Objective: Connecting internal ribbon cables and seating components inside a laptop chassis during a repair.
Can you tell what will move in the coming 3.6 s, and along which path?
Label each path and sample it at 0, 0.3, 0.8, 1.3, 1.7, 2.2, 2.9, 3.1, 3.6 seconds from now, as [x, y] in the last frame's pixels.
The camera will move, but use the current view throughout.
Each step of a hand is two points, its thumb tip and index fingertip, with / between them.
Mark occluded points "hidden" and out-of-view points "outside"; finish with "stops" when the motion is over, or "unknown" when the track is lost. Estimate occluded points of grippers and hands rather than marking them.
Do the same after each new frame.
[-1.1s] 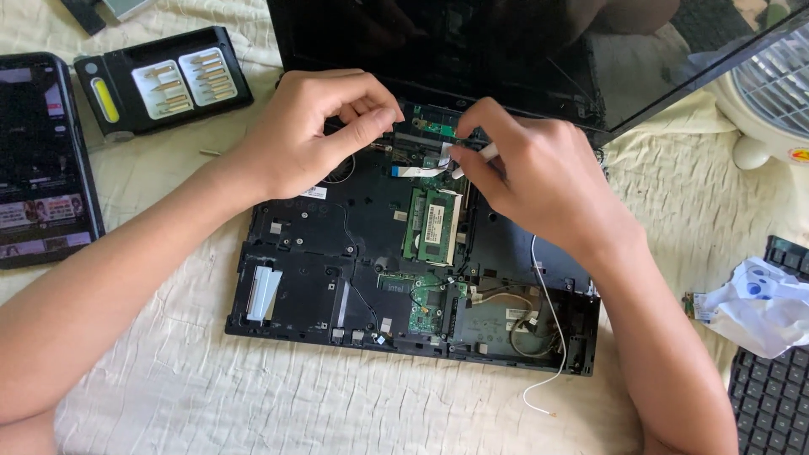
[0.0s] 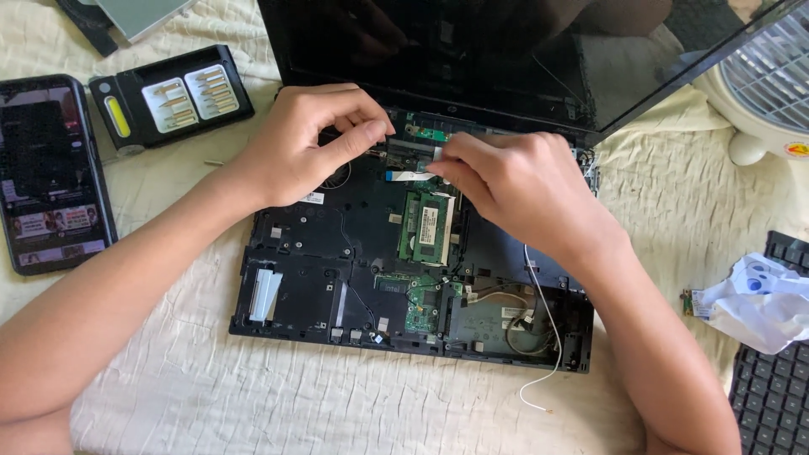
right hand: [436, 164]/[459, 164] [442, 156]/[462, 151] [444, 156]/[473, 165] [452, 170]/[430, 150] [441, 162]/[471, 165] [459, 171]/[438, 158] [440, 174]/[469, 175] [454, 171]/[437, 157] [455, 157]/[449, 143]

